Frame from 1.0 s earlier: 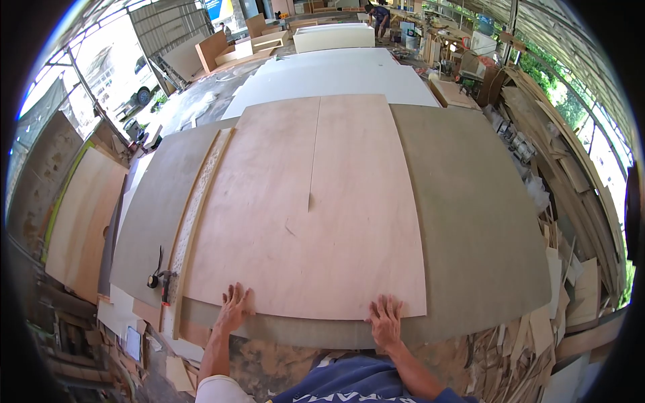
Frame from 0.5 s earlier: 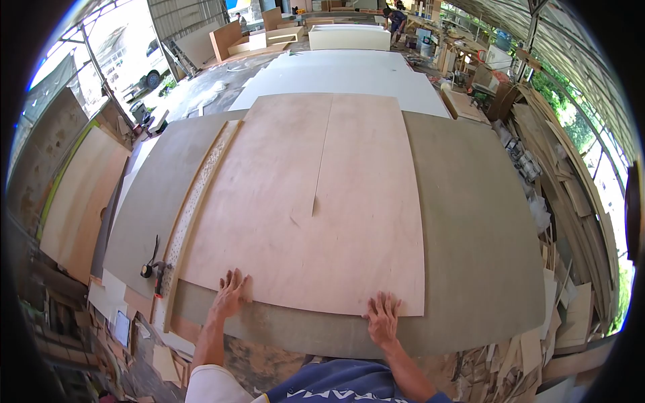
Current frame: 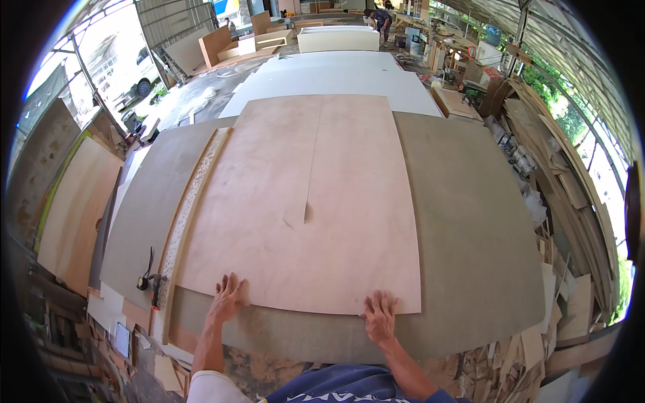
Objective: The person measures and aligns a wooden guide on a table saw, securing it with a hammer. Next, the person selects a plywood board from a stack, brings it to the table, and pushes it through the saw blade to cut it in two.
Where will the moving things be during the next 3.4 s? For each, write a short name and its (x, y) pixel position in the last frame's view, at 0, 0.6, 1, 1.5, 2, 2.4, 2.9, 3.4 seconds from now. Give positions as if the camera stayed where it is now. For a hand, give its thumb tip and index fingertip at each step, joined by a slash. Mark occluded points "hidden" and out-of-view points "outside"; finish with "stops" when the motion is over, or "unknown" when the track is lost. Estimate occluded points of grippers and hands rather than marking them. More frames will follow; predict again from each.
large pinkish plywood board: (307, 195) (307, 190) (307, 182) (308, 175) (309, 166) (311, 161) (312, 154) (314, 149)
right hand: (363, 313)/(367, 299) (363, 303)/(367, 289) (365, 292)/(367, 278) unknown

